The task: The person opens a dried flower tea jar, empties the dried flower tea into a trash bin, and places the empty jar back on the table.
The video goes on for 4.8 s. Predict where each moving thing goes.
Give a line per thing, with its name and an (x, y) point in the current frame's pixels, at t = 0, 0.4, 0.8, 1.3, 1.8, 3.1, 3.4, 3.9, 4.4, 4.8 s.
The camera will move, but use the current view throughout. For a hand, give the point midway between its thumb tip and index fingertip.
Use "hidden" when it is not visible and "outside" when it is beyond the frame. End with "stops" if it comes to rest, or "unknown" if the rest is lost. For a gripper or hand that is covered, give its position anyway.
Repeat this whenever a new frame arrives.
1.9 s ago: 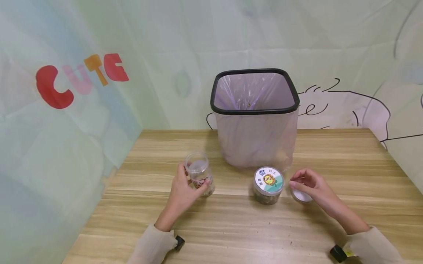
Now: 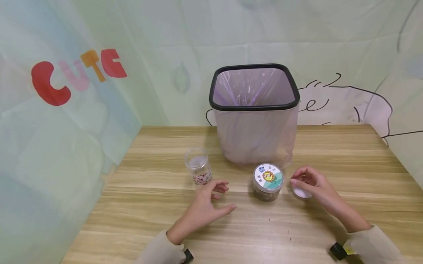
wide clear plastic tea jar: (267, 187) (267, 187) (267, 187) (266, 185) (266, 185) (256, 168) (255, 165) (252, 164) (251, 165) (250, 169)
round lid with cartoon sun sticker: (268, 176) (268, 176) (268, 176) (268, 177) (268, 177) (264, 162) (264, 159) (264, 159) (264, 162) (263, 166)
dark dried flower tea: (266, 195) (266, 195) (266, 195) (265, 194) (264, 193) (248, 174) (245, 171) stops
left hand: (224, 193) (237, 186) (250, 180) (256, 180) (258, 181) (251, 168) (251, 165) (248, 164) (247, 166) (246, 168)
right hand: (283, 178) (284, 178) (284, 177) (284, 176) (283, 176) (269, 161) (261, 160) (247, 159) (245, 163) (245, 168)

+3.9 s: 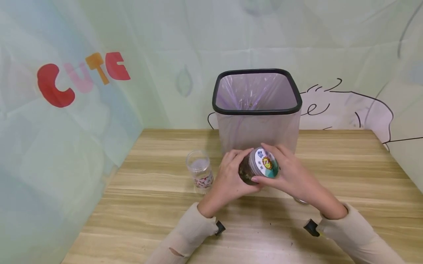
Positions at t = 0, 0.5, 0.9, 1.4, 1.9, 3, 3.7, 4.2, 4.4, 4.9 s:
wide clear plastic tea jar: (254, 167) (253, 168) (252, 172) (253, 173) (252, 171) (253, 171) (252, 173) stops
round lid with cartoon sun sticker: (266, 163) (265, 165) (265, 169) (266, 171) (265, 169) (265, 169) (265, 171) (266, 174) (268, 173) (277, 173)
left hand: (250, 167) (249, 169) (248, 171) (248, 172) (248, 171) (248, 172) (247, 172) (246, 173) (245, 173) (242, 175)
right hand: (249, 162) (247, 166) (248, 171) (250, 175) (250, 168) (251, 165) (247, 171) (249, 174) (251, 174) (260, 172)

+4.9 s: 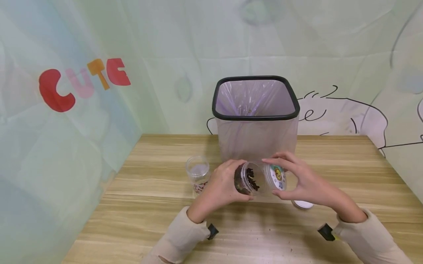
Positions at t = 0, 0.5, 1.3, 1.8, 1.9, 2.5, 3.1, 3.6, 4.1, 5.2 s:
wide clear plastic tea jar: (249, 179) (250, 180) (249, 181) (249, 181) (248, 181) (250, 178) (250, 174) (252, 174) (253, 170) (235, 132)
round lid with cartoon sun sticker: (276, 177) (280, 182) (277, 196) (276, 199) (276, 200) (278, 199) stops
dark dried flower tea: (247, 180) (247, 182) (246, 182) (246, 183) (246, 182) (248, 180) (247, 176) (250, 176) (250, 172) (234, 132)
left hand: (241, 179) (239, 181) (238, 182) (238, 182) (238, 182) (241, 180) (241, 177) (244, 176) (245, 173) (227, 131)
right hand: (260, 176) (264, 181) (261, 197) (261, 200) (261, 200) (264, 196) (291, 154) (287, 114) (276, 108) (277, 107)

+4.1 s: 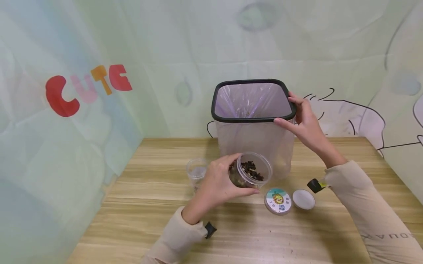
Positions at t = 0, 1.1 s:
wide clear plastic tea jar: (251, 171) (232, 133)
dark dried flower tea: (248, 172) (231, 134)
left hand: (243, 173) (224, 132)

